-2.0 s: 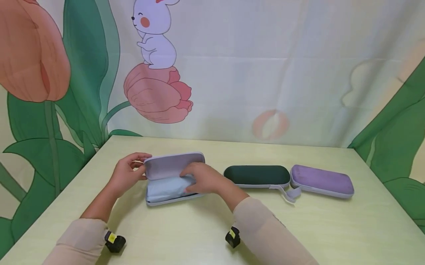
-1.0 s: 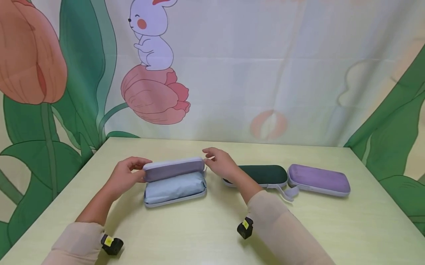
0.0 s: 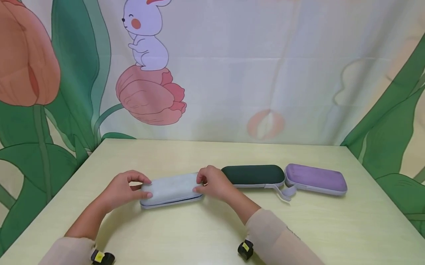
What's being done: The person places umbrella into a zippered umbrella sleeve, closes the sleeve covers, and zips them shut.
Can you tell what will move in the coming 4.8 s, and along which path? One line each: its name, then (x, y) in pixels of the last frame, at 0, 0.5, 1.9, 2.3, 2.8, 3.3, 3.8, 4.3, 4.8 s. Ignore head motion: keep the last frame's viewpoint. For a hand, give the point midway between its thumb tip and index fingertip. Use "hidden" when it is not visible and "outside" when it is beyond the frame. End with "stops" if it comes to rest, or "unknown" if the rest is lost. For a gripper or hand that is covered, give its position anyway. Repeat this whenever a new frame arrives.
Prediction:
light blue zippered case: (172, 190) (171, 190) (174, 186) (174, 186) (184, 183) (193, 179) (188, 173) (189, 175) (192, 177)
left hand: (154, 182) (157, 184) (162, 167) (164, 162) (168, 150) (185, 171) stops
right hand: (194, 182) (195, 183) (191, 180) (191, 188) (196, 187) (198, 184) (204, 171) (204, 175) (210, 176)

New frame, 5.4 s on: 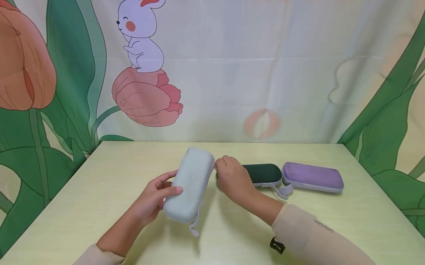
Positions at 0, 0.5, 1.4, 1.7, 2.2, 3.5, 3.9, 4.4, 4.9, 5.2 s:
light blue zippered case: (189, 185) (187, 175) (185, 176) (186, 178) (184, 182) (183, 180) (184, 176) (184, 173) (189, 176) (192, 177)
left hand: (181, 175) (171, 172) (165, 171) (166, 173) (164, 176) (160, 163) (165, 161) (176, 163) (181, 167) (183, 169)
right hand: (214, 164) (216, 164) (219, 165) (219, 165) (216, 168) (209, 179) (207, 181) (203, 184) (206, 176) (209, 170)

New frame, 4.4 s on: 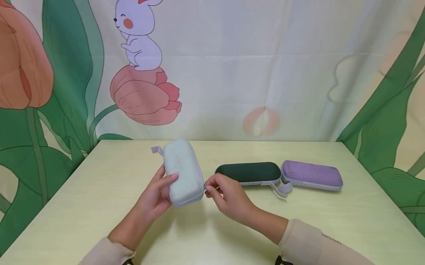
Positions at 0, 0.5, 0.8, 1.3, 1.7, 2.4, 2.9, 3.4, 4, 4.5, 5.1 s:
light blue zippered case: (183, 172) (188, 175) (191, 176) (193, 179) (198, 172) (195, 171) (194, 174) (193, 176) (189, 170) (191, 178) hidden
left hand: (175, 162) (180, 165) (182, 168) (184, 169) (180, 169) (173, 170) (172, 172) (170, 170) (164, 162) (165, 165) unknown
right hand: (202, 183) (205, 174) (208, 169) (212, 161) (216, 160) (224, 157) (225, 159) (224, 162) (220, 166) (220, 165) unknown

